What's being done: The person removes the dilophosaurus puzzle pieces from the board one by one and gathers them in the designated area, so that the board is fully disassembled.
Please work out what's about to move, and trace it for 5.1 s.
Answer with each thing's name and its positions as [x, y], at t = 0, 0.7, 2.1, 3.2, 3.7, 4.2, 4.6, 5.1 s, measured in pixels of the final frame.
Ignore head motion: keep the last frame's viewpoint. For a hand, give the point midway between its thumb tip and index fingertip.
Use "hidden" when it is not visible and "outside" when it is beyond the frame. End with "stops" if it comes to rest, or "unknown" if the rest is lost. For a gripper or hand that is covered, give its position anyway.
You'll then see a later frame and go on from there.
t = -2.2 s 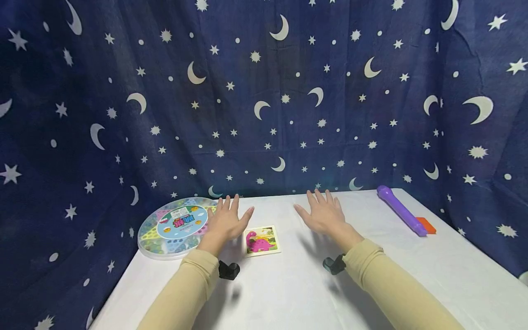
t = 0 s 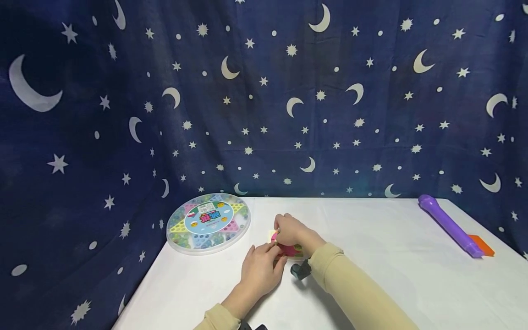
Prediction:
puzzle piece with pink dinosaur head: [275, 236] [277, 234] [311, 233] hidden hidden hidden hidden [312, 233]
pale cream puzzle piece with pink edge: [286, 236] [286, 236] [286, 236] [285, 233] [285, 232] [287, 230] [298, 224] [318, 222]
right hand: [279, 237] [279, 234] [312, 232] [285, 240] [285, 238] [287, 234] [301, 224] [324, 224]

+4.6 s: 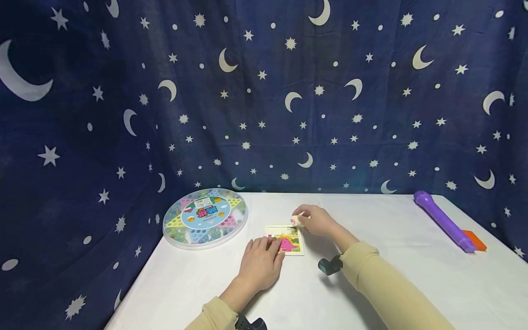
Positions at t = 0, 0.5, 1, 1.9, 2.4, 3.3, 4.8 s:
pale cream puzzle piece with pink edge: [295, 220] [315, 218] [322, 224] [324, 229] stops
cream and dark green corner puzzle piece: [293, 230] [293, 230] [293, 230] [293, 230] [293, 230] hidden [314, 222]
right hand: [299, 220] [322, 220] [329, 222] [331, 228] [316, 226] [293, 233] [316, 221]

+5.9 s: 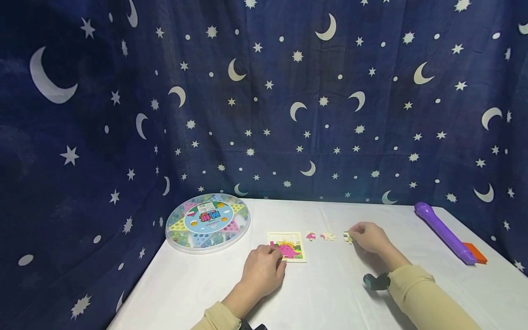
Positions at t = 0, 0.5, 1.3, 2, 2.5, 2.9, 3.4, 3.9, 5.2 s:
pink and green dinosaur neck puzzle piece: [274, 244] [274, 244] [274, 244] [274, 244] [275, 244] [277, 243] [278, 243] [291, 241] [314, 247]
right hand: [355, 235] [345, 234] [285, 241] [277, 247] [277, 246] [277, 245] [279, 242] [294, 241] [314, 247]

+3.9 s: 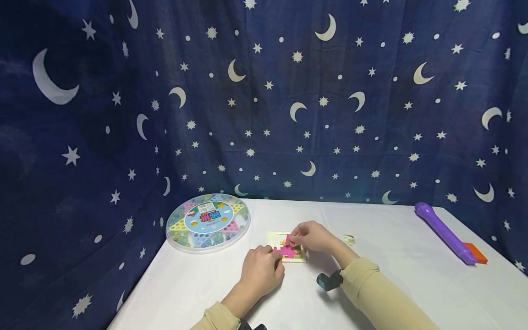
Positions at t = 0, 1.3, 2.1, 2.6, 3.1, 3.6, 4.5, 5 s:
pink and green dinosaur neck puzzle piece: [290, 241] [314, 247] hidden hidden hidden hidden [314, 248] [314, 248]
pink and yellow dinosaur back puzzle piece: [285, 246] [285, 246] [285, 246] [285, 244] [285, 244] [286, 241] [314, 235] [325, 241]
right hand: [294, 241] [313, 247] [293, 242] [289, 246] [289, 244] [286, 242] [316, 235] [330, 239]

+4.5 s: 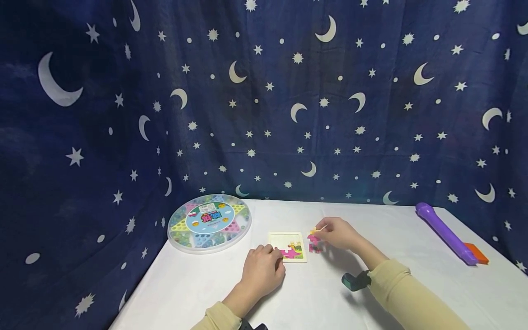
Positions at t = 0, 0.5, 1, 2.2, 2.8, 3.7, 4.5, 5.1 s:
pink and yellow dinosaur back puzzle piece: [314, 236] [326, 241] [332, 247] hidden hidden hidden hidden [333, 249]
yellow and green edge puzzle piece: [296, 246] [296, 246] [296, 246] [295, 246] [294, 245] [295, 244] [295, 244] [330, 238]
left hand: [283, 262] [283, 262] [283, 262] [284, 261] [289, 261] [289, 261] [293, 264] [291, 265]
right hand: [317, 235] [331, 239] [336, 247] [300, 247] [297, 247] [298, 244] [300, 243] [336, 237]

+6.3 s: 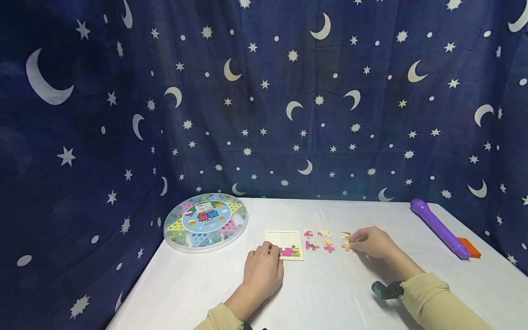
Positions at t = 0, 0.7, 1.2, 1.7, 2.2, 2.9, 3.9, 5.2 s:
pink and green corner puzzle piece: hidden [274, 252] [274, 252] [274, 251] [275, 250] [276, 249] [314, 256] hidden
left hand: [280, 260] [269, 251] stops
right hand: [354, 246] [310, 238] [279, 250] [279, 252] [277, 251] [277, 249] [315, 253] [290, 250]

